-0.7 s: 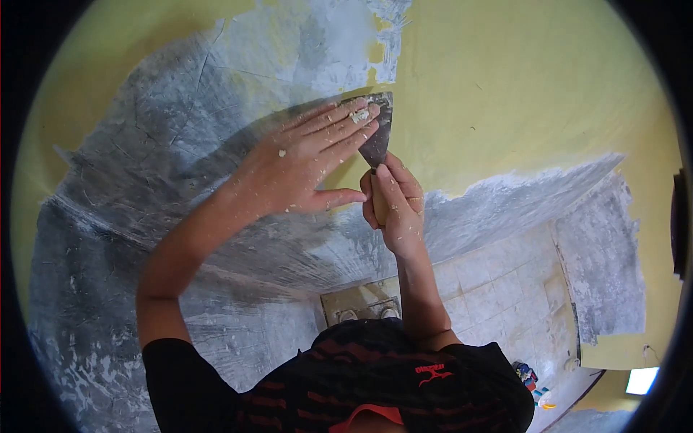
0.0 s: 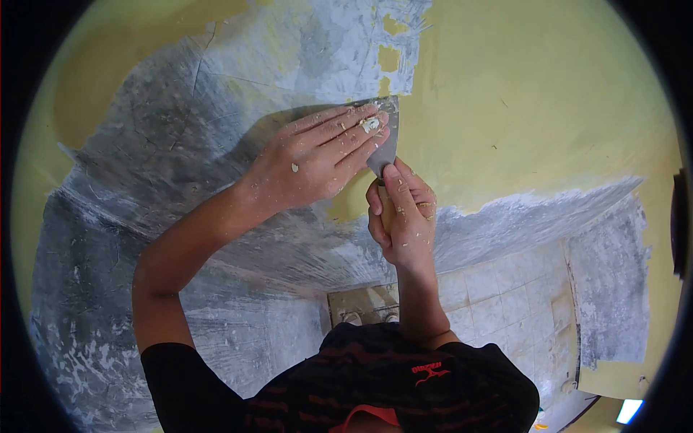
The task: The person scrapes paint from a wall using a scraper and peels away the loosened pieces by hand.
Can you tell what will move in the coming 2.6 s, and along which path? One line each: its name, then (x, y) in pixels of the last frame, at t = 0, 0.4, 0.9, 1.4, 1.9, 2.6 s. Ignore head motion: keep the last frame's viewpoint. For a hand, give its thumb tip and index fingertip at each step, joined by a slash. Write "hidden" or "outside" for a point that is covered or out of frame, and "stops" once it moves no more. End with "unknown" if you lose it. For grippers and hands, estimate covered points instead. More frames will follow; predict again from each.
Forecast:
metal paint scraper with wooden handle: (383, 155) (386, 126) (380, 152) (372, 149) (378, 137) (381, 131)
left hand: (354, 155)/(381, 130) (357, 130)/(384, 104) (350, 147)/(378, 131) (342, 138)/(374, 121) (343, 133)/(377, 114) (341, 125)/(379, 104)
right hand: (393, 165)/(369, 148) (396, 140)/(369, 124) (388, 163)/(363, 149) (382, 154)/(356, 140) (385, 150)/(364, 157) (390, 142)/(373, 154)

